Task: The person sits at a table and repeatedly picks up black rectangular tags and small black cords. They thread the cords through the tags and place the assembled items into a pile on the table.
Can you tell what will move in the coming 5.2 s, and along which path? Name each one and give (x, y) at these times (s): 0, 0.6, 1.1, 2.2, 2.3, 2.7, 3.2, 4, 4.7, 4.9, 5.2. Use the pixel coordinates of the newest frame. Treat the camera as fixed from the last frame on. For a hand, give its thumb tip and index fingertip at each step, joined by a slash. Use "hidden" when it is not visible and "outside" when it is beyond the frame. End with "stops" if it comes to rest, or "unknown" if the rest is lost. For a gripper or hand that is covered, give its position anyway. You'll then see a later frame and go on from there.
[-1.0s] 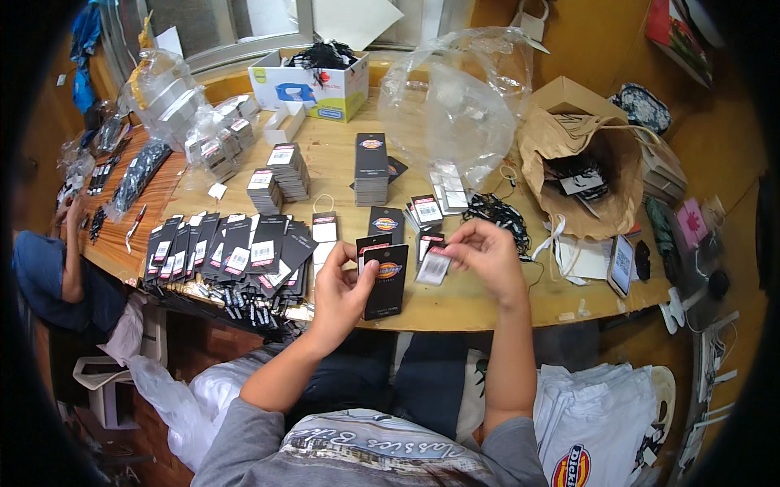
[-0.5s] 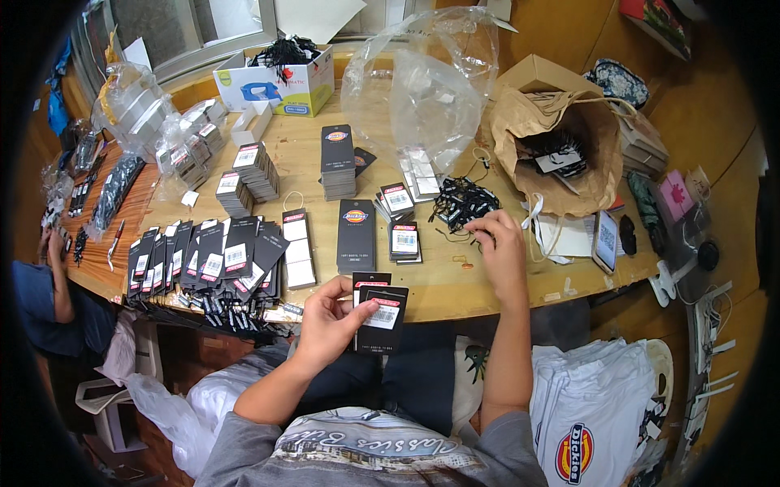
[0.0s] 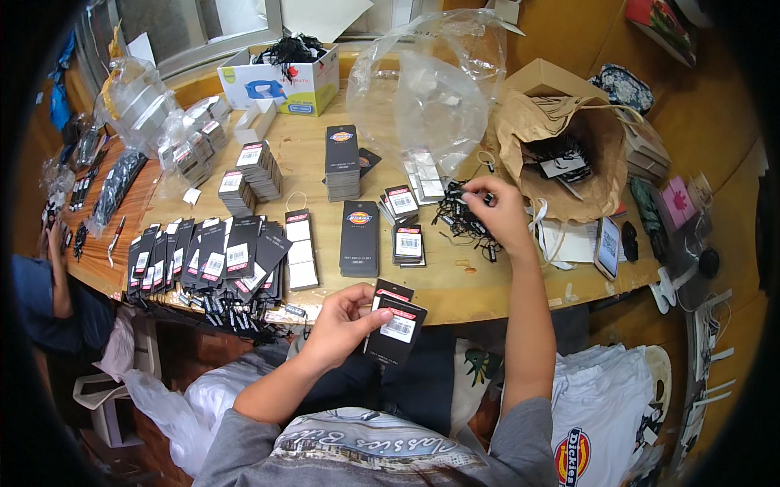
bunch of black hang tags: (394, 325) (427, 297) (390, 341) (382, 351) (380, 366) (374, 418) (319, 419) (386, 408) (363, 374) (358, 369) (353, 362)
black cord with plastic seal: (473, 198) (449, 244) (458, 272) (438, 308) (431, 327) (412, 388) (386, 394) (398, 382) (399, 359) (386, 364) (383, 362)
left hand: (391, 314)/(393, 302) (427, 288)/(434, 273) (392, 332)/(405, 318) (383, 339)/(394, 328) (382, 357)/(391, 345) (384, 415)/(396, 405) (322, 414)/(327, 403) (390, 404)/(398, 398) (361, 357)/(363, 334) (361, 356)/(354, 333) (362, 363)/(345, 344)
right hand: (469, 197)/(468, 190) (459, 232)/(468, 222) (469, 243)/(471, 231) (453, 297)/(456, 289) (446, 312)/(450, 304) (419, 377)/(423, 369) (390, 403)/(385, 395) (411, 373)/(399, 369) (407, 365)/(404, 356) (389, 371)/(389, 364) (382, 369)/(389, 370)

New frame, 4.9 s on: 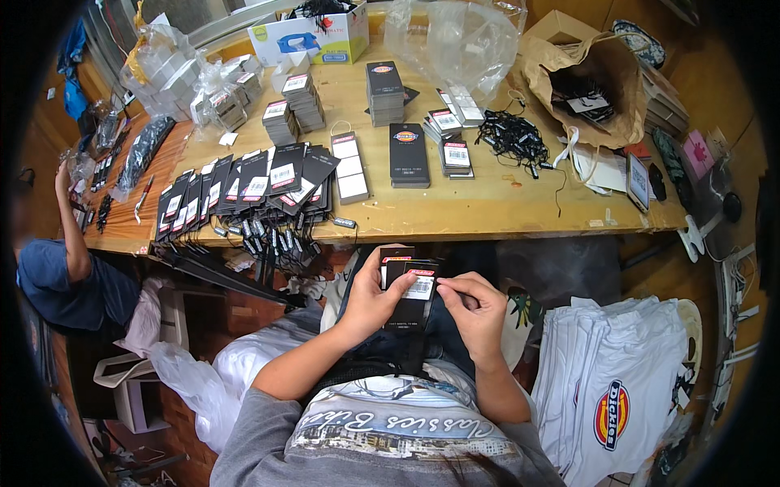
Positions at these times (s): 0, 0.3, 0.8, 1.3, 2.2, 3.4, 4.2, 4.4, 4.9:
bunch of black hang tags: (409, 291) (406, 279) (413, 291) (418, 288) (417, 284) (424, 304) (442, 303) (441, 304) (430, 324)
black cord with plastic seal: (440, 281) (437, 278) (433, 282) (437, 287) (440, 290) (427, 306) (435, 289) (443, 281) (458, 296)
left hand: (413, 274)/(405, 250) (415, 280)/(397, 259) (419, 298)/(415, 274) (409, 296)/(408, 272) (403, 285)/(407, 268) (409, 305)/(417, 297) (418, 297)/(404, 281) (442, 313)/(436, 288) (427, 314)/(446, 287)
right hand: (444, 289)/(444, 280) (436, 287)/(444, 286) (433, 287)/(442, 287) (439, 292)/(449, 289) (438, 294)/(450, 291) (427, 312)/(437, 284) (467, 261)/(463, 260) (457, 260)/(452, 256) (475, 278)/(467, 264)

